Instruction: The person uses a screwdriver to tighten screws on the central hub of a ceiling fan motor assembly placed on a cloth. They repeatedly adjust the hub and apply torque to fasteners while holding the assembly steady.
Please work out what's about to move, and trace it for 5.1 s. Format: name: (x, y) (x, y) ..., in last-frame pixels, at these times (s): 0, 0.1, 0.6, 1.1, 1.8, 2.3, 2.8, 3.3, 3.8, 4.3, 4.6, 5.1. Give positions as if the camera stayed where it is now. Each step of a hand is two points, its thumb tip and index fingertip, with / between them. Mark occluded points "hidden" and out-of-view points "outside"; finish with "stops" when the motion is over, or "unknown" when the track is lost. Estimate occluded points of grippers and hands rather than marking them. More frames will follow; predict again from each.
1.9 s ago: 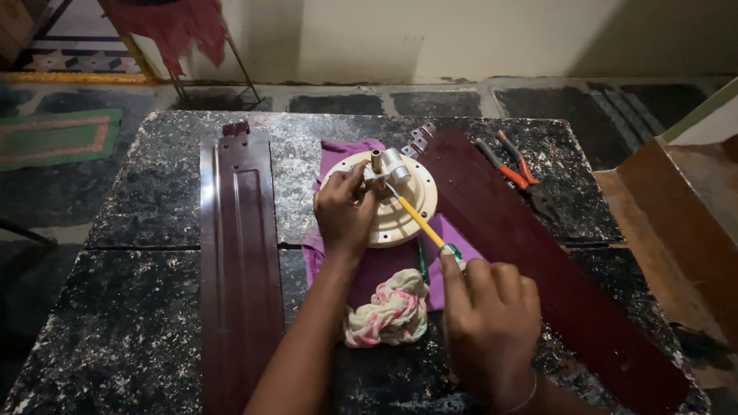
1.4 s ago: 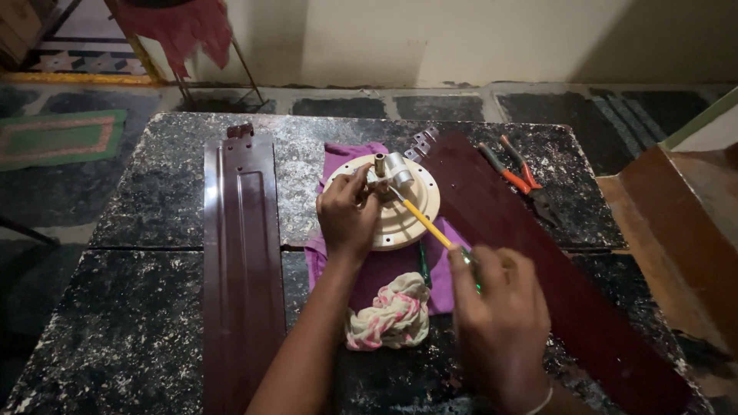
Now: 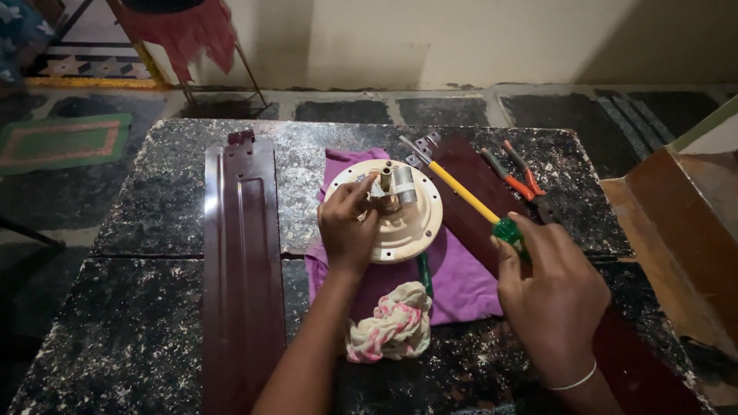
yellow screwdriver with green handle: (473, 202) (473, 201) (466, 203) (447, 166) (430, 146) (435, 141) (445, 140) (465, 151) (431, 206) (426, 206) (426, 210) (443, 197)
right hand: (501, 240)/(516, 219) (501, 240)/(515, 217) (497, 247)/(512, 223) (432, 206)/(442, 205) (398, 213)/(403, 170) (395, 207)/(401, 169) (401, 203)/(413, 173) (435, 205)/(439, 204) (416, 233)/(415, 207) (415, 235)/(416, 208) (415, 238)/(416, 212) (436, 226)/(443, 236)

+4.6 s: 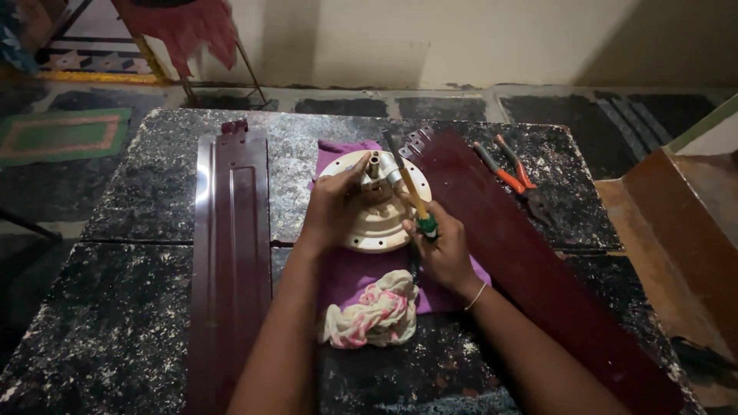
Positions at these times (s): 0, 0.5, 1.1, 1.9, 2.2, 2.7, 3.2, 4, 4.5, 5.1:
yellow screwdriver with green handle: (414, 195) (431, 182) (440, 194) (453, 214) (460, 215) (460, 217) (453, 216) (453, 215) (450, 217) (445, 216)
right hand: (403, 222)/(405, 197) (424, 211)/(431, 221) (455, 214)/(462, 209) (471, 243)/(494, 226) (489, 250)/(497, 226) (484, 246)/(495, 228) (470, 242)/(486, 228) (471, 241)/(487, 230) (470, 241)/(474, 236) (468, 243)/(474, 223)

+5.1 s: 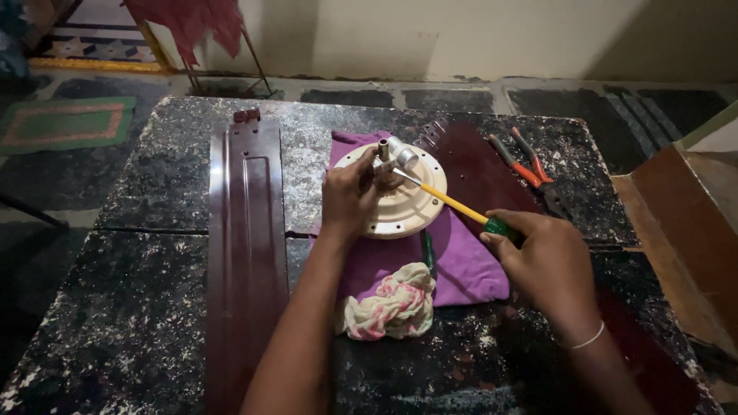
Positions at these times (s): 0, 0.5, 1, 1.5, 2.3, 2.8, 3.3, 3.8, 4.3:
yellow screwdriver with green handle: (464, 209) (456, 194) (468, 168) (454, 164) (409, 136) (411, 133) (414, 128) (397, 144) (390, 152)
right hand: (487, 236)/(493, 216) (485, 221)/(481, 199) (479, 202)/(493, 193) (433, 209)/(441, 206) (399, 174)/(406, 145) (402, 173)/(405, 148) (400, 174)/(403, 152) (394, 165)/(405, 145) (391, 162)/(401, 153)

